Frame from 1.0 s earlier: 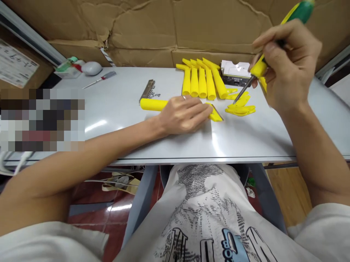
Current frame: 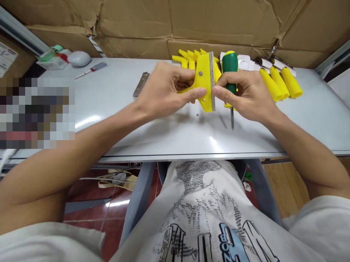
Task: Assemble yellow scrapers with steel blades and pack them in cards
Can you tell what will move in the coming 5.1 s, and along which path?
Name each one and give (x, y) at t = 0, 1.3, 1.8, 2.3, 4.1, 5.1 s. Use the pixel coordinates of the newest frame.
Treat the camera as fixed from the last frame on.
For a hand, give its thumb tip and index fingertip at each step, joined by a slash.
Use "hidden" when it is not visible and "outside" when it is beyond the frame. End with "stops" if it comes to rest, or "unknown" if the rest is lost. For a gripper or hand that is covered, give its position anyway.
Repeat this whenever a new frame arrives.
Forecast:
yellow scraper with steel blade: (199, 86) hidden (163, 63) (179, 103) (198, 111) (188, 110)
green and yellow screwdriver: (230, 84) (170, 84) (252, 38) hidden (230, 71) (232, 76)
right hand: (210, 85)/(216, 97) (179, 101)/(171, 105) (234, 51)/(232, 10) unknown

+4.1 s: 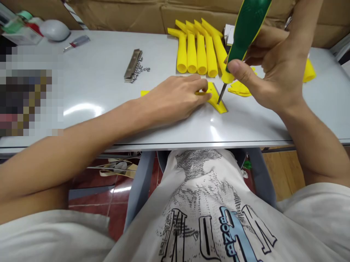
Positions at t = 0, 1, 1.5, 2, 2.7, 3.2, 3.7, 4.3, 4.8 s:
yellow scraper with steel blade: (200, 95) (189, 93) (189, 93) (189, 93) (201, 95) (198, 95) stops
green and yellow screwdriver: (241, 42) (243, 48) (242, 45) (243, 42) (244, 46) (246, 44) (244, 45) (251, 40) (246, 46)
right hand: (222, 69)/outside (226, 90)/outside (231, 92)/outside (230, 83)/outside (227, 91)/outside (230, 74)/outside (229, 87)/outside (239, 73)/outside (232, 76)/outside

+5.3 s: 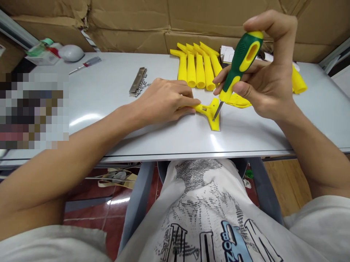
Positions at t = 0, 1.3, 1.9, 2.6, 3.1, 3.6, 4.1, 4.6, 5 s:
left hand: (195, 108)/(200, 107) (197, 109)/(196, 108) (197, 108)/(199, 108) (198, 112)/(194, 114) (197, 107)/(196, 109) (191, 101)/(196, 105) (191, 101)/(196, 105) (191, 101)/(196, 105) (190, 101)/(193, 105)
right hand: (228, 95)/(247, 31) (234, 66)/(244, 22) (240, 74)/(249, 30) (228, 74)/(239, 33) (237, 49)/(219, 5) (236, 67)/(250, 32) (228, 93)/(236, 35) (231, 88)/(232, 48) (225, 93)/(232, 47)

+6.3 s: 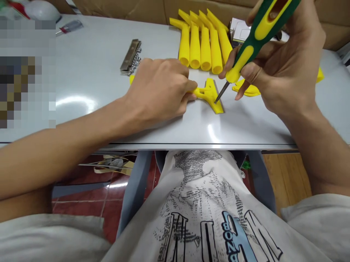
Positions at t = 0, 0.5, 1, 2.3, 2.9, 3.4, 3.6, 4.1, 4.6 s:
yellow scraper with steel blade: (195, 92) (198, 94) (181, 37) (188, 58) (206, 61) (194, 91) (193, 92) (188, 95) (195, 92)
green and yellow screwdriver: (254, 40) outside (273, 71) (281, 65) stops
left hand: (191, 92)/(186, 96) (195, 93)/(190, 96) (182, 52)/(185, 31) (185, 52)/(197, 49) (218, 84)/(220, 38) (239, 84)/(223, 82) (239, 77)/(219, 83) (245, 81)/(209, 89) (233, 94)/(209, 92)
right hand: (230, 61)/(251, 24) (291, 22)/outside (271, 66)/(275, 44) (246, 34)/(246, 33) (266, 15)/(259, 16) (230, 53)/(221, 63) (229, 57)/(216, 65) (219, 65)/(214, 74) (215, 78)/(210, 70)

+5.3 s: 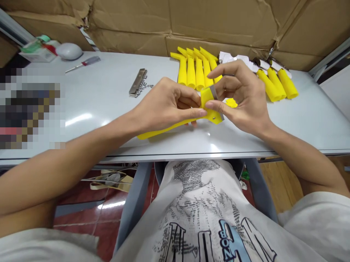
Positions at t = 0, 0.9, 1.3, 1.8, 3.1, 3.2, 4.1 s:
yellow scraper with steel blade: (189, 119) (177, 117) (177, 118) (177, 116) (196, 113) (196, 112) (190, 94)
left hand: (221, 116)/(202, 118) (164, 88)/(163, 96) (186, 105)/(182, 107) (199, 104)/(191, 107) (214, 116)/(202, 108) (215, 116)/(202, 108) (190, 103)/(188, 100)
right hand: (200, 108)/(201, 83) (209, 119)/(203, 120) (210, 123)/(207, 129) (208, 125)/(205, 129) (200, 103)/(204, 93) (195, 102)/(202, 89) (202, 106)/(203, 98)

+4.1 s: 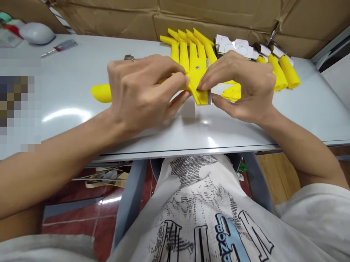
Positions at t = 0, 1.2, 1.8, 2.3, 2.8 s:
yellow scraper with steel blade: (183, 83) (175, 116) (185, 110) (185, 112) (184, 113)
green and yellow screwdriver: hidden (257, 72) (253, 31) (241, 32) (243, 33)
left hand: (184, 92)/(182, 90) (204, 114)/(195, 104) (211, 118)/(203, 109) (208, 113)/(204, 103) (208, 112)/(203, 106)
right hand: (197, 96)/(198, 88) (256, 66)/(253, 53) (220, 27)/outside (267, 29)/outside (264, 67)/outside

